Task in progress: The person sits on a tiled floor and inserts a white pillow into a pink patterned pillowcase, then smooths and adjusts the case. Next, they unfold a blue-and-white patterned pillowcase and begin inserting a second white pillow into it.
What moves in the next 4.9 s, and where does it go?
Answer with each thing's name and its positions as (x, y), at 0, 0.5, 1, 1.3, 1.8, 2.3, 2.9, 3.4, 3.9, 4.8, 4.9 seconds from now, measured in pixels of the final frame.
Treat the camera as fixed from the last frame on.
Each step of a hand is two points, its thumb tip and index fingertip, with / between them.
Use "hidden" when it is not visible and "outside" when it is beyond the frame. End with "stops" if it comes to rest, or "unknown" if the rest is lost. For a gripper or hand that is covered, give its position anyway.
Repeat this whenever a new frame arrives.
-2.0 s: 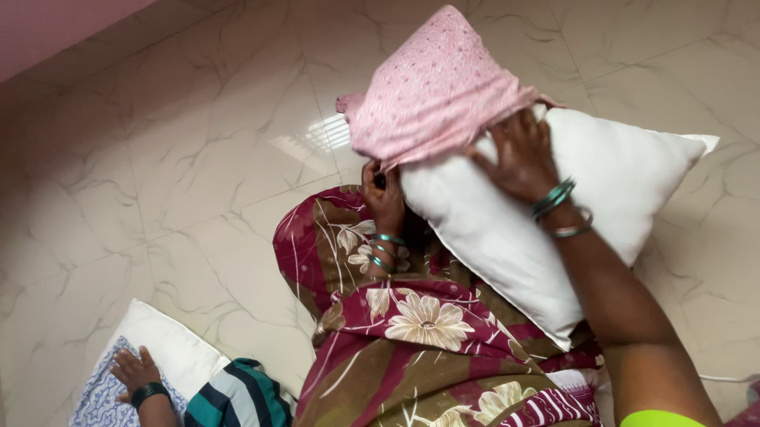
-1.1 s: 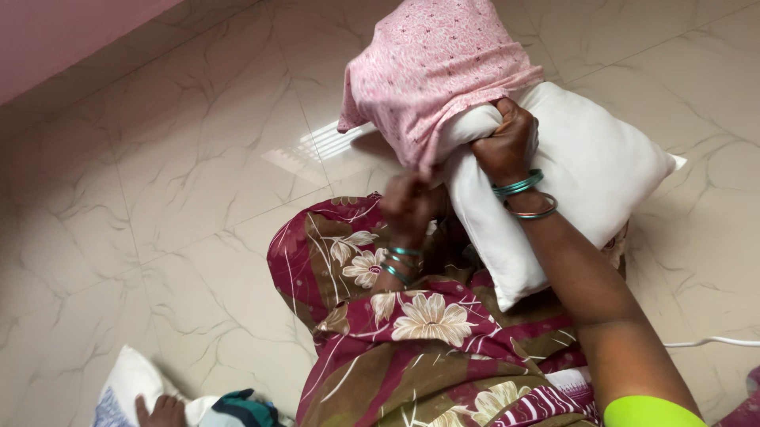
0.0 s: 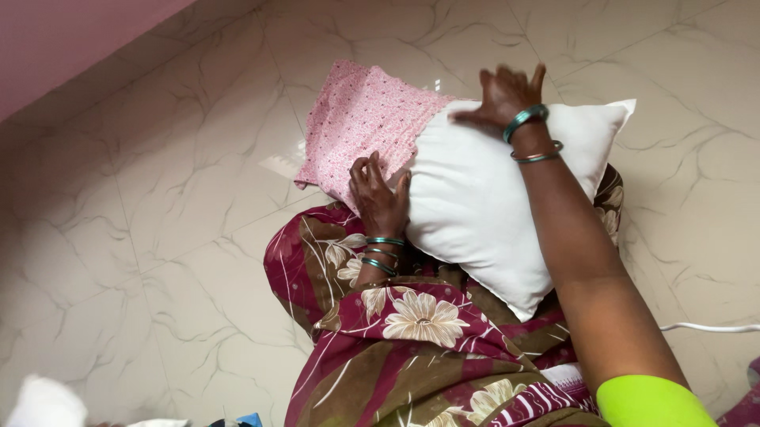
white pillow: (487, 187) (494, 221) (478, 233) (475, 238) (488, 220) (467, 217) (449, 185) (459, 192) (513, 183) (495, 218) (487, 216)
pink patterned pillowcase: (362, 128) (384, 142) (363, 153) (360, 152) (382, 126) (418, 114) (361, 108) (374, 113) (369, 143) (367, 196) (362, 194)
left hand: (407, 174)/(374, 154) (455, 181)/(452, 178) (452, 140)/(429, 114) (454, 131)/(448, 136) (465, 175)/(462, 165) (381, 204)/(372, 191) (359, 146)/(358, 136) (383, 172)/(373, 167) (454, 208)/(433, 217) (469, 287)/(445, 293) (470, 296)/(443, 295)
right hand: (446, 125)/(475, 89) (464, 125)/(482, 86) (446, 145)/(485, 90) (442, 152)/(498, 98) (483, 129)/(477, 129) (514, 121)/(510, 115) (447, 199)/(472, 138) (452, 170)/(446, 147) (440, 183)/(444, 161) (471, 146)/(497, 112) (460, 156)/(480, 138)

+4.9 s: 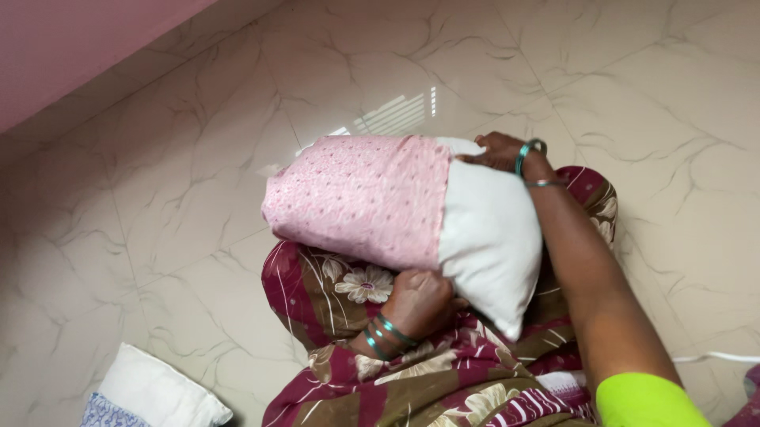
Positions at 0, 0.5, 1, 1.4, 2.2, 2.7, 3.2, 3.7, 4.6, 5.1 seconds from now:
white pillow: (482, 219) (451, 234) (436, 245) (502, 187) (424, 218) (411, 155) (440, 186) (454, 199) (447, 175) (453, 163)
pink patterned pillowcase: (359, 199) (326, 195) (329, 135) (365, 139) (387, 117) (327, 88) (354, 95) (372, 102) (345, 144) (341, 143)
left hand: (467, 299)/(440, 298) (395, 165)/(386, 152) (428, 164)/(427, 151) (489, 209)/(491, 199) (346, 181)/(349, 189) (353, 150)/(324, 128) (359, 165)/(355, 153) (416, 168)/(416, 154) (396, 220)/(366, 199) (397, 193)/(395, 212)
right hand: (455, 162)/(474, 144) (447, 169)/(458, 163) (430, 183)/(427, 170) (466, 161)/(467, 135) (417, 252)/(425, 197) (453, 171)/(469, 129) (476, 190)/(487, 160) (457, 202)/(463, 174) (480, 168)/(473, 157) (426, 196)/(419, 191)

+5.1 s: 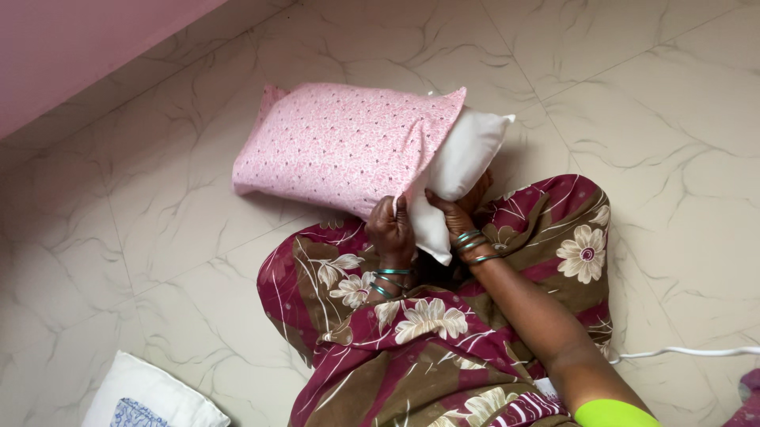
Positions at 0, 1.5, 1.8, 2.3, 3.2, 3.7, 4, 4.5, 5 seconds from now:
white pillow: (457, 166) (413, 194) (429, 281) (474, 102) (425, 144) (396, 160) (394, 163) (424, 119) (452, 78)
pink patterned pillowcase: (347, 145) (316, 152) (341, 162) (293, 95) (321, 145) (308, 149) (302, 147) (290, 163) (350, 118)
left hand: (402, 196)/(398, 214) (374, 149)/(377, 135) (452, 190)/(448, 177) (423, 214)/(407, 199) (361, 167)/(339, 147) (354, 118)/(340, 98) (356, 123)/(356, 111) (464, 161)/(456, 158) (465, 133)/(460, 100)
right hand: (430, 199)/(422, 193) (420, 190)/(425, 160) (415, 209)/(424, 184) (380, 107)/(383, 95) (431, 130)/(467, 107) (424, 163)/(410, 130) (396, 179)/(402, 145) (409, 176)/(410, 143) (451, 83)/(459, 58)

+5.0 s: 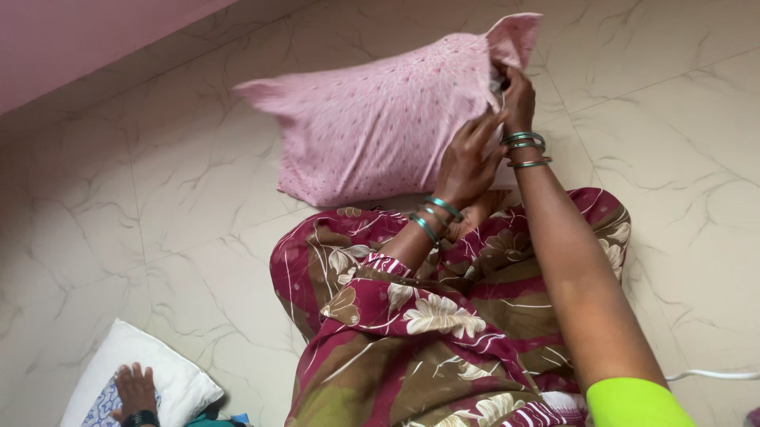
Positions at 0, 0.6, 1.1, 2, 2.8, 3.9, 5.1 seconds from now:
white pillow: (493, 93) (443, 151) (464, 140) (469, 86) (495, 143) (503, 147) (503, 153)
pink patterned pillowcase: (386, 121) (398, 79) (393, 86) (372, 145) (371, 140) (382, 144) (390, 184)
left hand: (503, 149)/(503, 115) (348, 174)/(342, 165) (346, 172)/(341, 160) (373, 158)/(354, 131) (371, 159)/(353, 130) (481, 195)/(461, 195) (496, 250)/(497, 252)
right hand: (489, 98)/(499, 73) (444, 135)/(497, 111) (456, 104)/(475, 80) (454, 94)/(474, 94) (363, 162)/(364, 127) (506, 165)/(507, 158) (499, 184)/(494, 169)

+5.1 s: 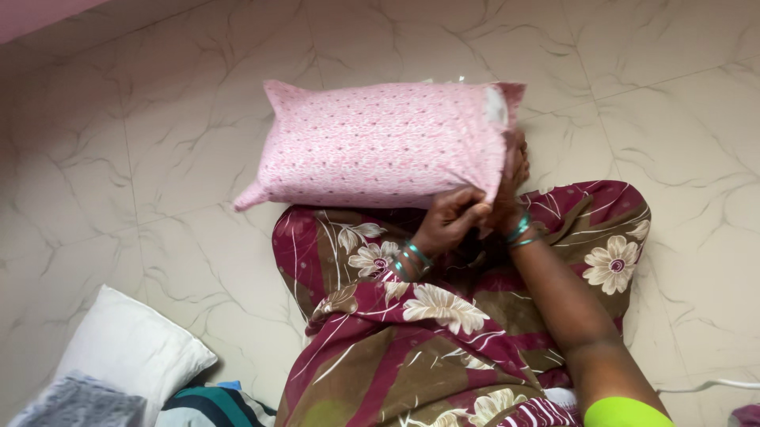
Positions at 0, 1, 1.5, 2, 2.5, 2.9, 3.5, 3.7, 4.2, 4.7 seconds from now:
white pillow: (495, 113) (518, 133) (518, 133) (518, 133) (480, 62) (481, 46) hidden hidden hidden hidden
pink patterned pillowcase: (382, 142) (395, 132) (395, 132) (395, 132) (396, 131) (349, 40) (375, 111) stops
left hand: (481, 209)/(482, 212) (374, 141)/(353, 111) (374, 146)/(354, 115) (376, 144)/(355, 113) (368, 142)/(347, 115) (274, 137)/(259, 135) (322, 126)/(308, 119) (337, 128)/(329, 129) (344, 136)/(336, 137) (368, 118)/(348, 91)
right hand: (489, 144)/(487, 133) (457, 127)/(478, 105) (439, 94)/(469, 71) (496, 116)/(509, 128) (456, 81)/(476, 62) (417, 47)/(435, 12) (490, 146)/(480, 148) (503, 109)/(495, 101) (383, 108)/(408, 75) (403, 115)/(427, 81)

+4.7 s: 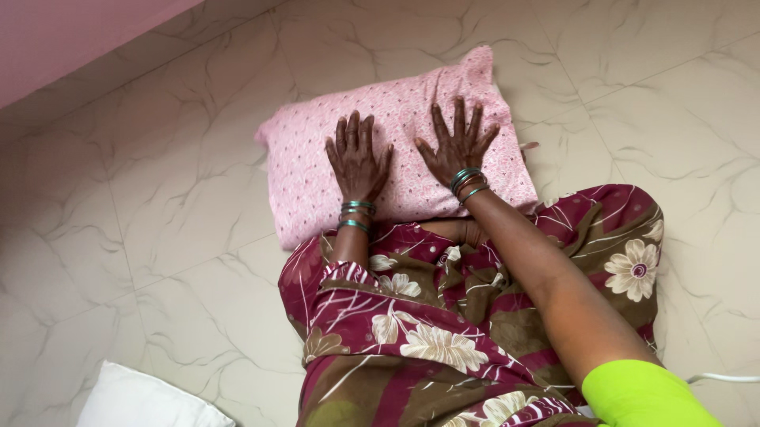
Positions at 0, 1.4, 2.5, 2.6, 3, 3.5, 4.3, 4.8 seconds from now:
left hand: (384, 147)/(361, 123) (353, 156)/(319, 137) (351, 153)/(319, 136) (351, 153)/(319, 137) (352, 154)/(319, 136) (354, 155)/(321, 138) (353, 154)/(322, 138) (356, 158)/(327, 142)
right hand: (418, 140)/(438, 103) (426, 97)/(449, 69) (464, 137)/(491, 117) (483, 125)/(510, 111) (362, 158)/(372, 118) (428, 107)/(452, 81) (392, 182)/(400, 144) (465, 164)/(491, 134)

